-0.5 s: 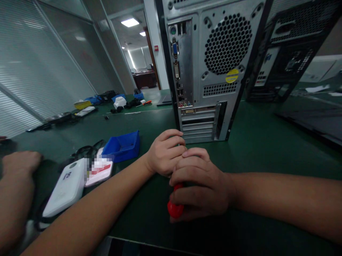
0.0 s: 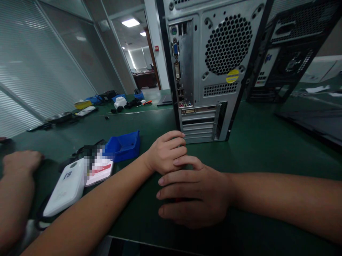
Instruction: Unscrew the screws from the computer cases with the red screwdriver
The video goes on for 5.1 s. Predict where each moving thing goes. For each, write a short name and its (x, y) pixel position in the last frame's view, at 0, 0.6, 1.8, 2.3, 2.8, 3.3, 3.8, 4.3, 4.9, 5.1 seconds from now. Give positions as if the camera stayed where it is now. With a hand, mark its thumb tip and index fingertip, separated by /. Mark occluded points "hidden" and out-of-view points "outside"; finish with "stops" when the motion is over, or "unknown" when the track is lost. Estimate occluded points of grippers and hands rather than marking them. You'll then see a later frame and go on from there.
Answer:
red-handled screwdriver: (177, 189) (175, 190) (177, 191) (181, 191) (179, 191) (179, 191) (176, 192) (176, 191) (177, 189) (186, 190)
right hand: (178, 225)/(161, 215) (182, 234)/(158, 212) (182, 232)/(158, 211) (174, 218)/(175, 203) (182, 225)/(159, 209) (172, 215)/(175, 198) (183, 222)/(158, 213) (176, 212)/(173, 204) (176, 220)/(162, 203) (176, 238)/(170, 204)

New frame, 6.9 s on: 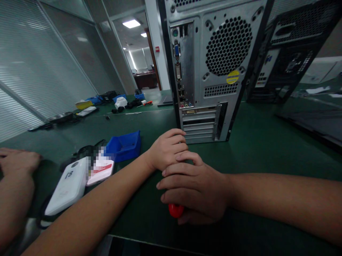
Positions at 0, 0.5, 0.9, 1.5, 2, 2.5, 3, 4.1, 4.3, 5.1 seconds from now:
left hand: (188, 157)/(185, 157) (189, 157)/(186, 155) (191, 156)/(187, 151) (192, 156)/(185, 153) (190, 156)/(191, 150) (191, 167)/(188, 157) (191, 162)/(190, 157) (188, 164)/(186, 157) stops
right hand: (176, 227)/(163, 199) (176, 230)/(162, 200) (176, 222)/(161, 211) (172, 221)/(166, 203) (184, 228)/(162, 202) (176, 212)/(182, 197) (180, 220)/(160, 213) (173, 214)/(167, 208) (176, 217)/(170, 205) (172, 215)/(175, 196)

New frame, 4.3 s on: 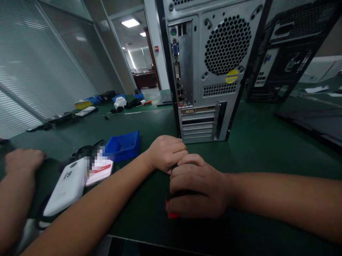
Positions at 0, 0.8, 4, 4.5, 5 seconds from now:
right hand: (175, 217)/(169, 205) (171, 215)/(174, 195) (172, 222)/(175, 205) (176, 222)/(158, 207) (172, 214)/(179, 196)

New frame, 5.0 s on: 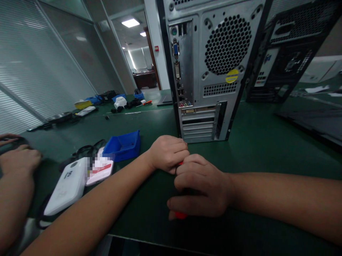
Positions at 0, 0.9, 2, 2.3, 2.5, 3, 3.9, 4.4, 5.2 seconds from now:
red-handled screwdriver: (180, 189) (179, 190) (176, 190) (176, 191) (171, 191) (173, 192) (177, 191) (174, 190) (174, 192)
right hand: (172, 213)/(179, 196) (173, 208)/(175, 198) (174, 217)/(165, 205) (177, 224)/(157, 208) (172, 221)/(163, 207) (177, 225)/(160, 210) (182, 228)/(160, 212) (176, 220)/(172, 210) (173, 229)/(161, 212)

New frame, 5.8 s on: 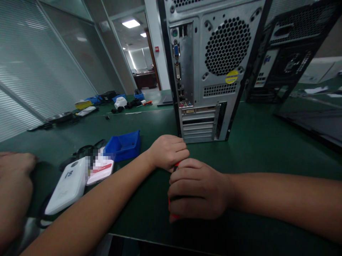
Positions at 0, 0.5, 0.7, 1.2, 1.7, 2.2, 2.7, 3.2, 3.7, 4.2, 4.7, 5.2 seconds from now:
right hand: (172, 222)/(171, 208) (176, 234)/(162, 212) (175, 233)/(164, 211) (174, 226)/(162, 202) (175, 219)/(169, 201) (176, 224)/(165, 207) (174, 221)/(162, 202) (176, 220)/(164, 200) (176, 226)/(171, 198) (176, 231)/(166, 201) (179, 225)/(167, 202) (180, 228)/(166, 199)

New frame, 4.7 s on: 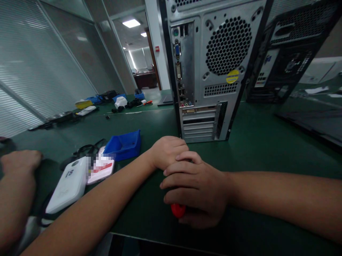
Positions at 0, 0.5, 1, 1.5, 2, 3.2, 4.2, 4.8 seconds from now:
red-handled screwdriver: (179, 189) (182, 189) (186, 188) (181, 190) (178, 190) (176, 182) (178, 191) (182, 195)
left hand: (190, 160)/(186, 156) (189, 160)/(187, 154) (189, 162)/(186, 154) (190, 159)/(188, 155) (188, 161)/(185, 155) (181, 138)/(178, 134) stops
right hand: (180, 224)/(167, 201) (181, 227)/(167, 198) (176, 223)/(174, 200) (181, 224)/(159, 202) (175, 222)/(172, 201) (175, 226)/(162, 200) (175, 234)/(163, 214) (176, 235)/(165, 220)

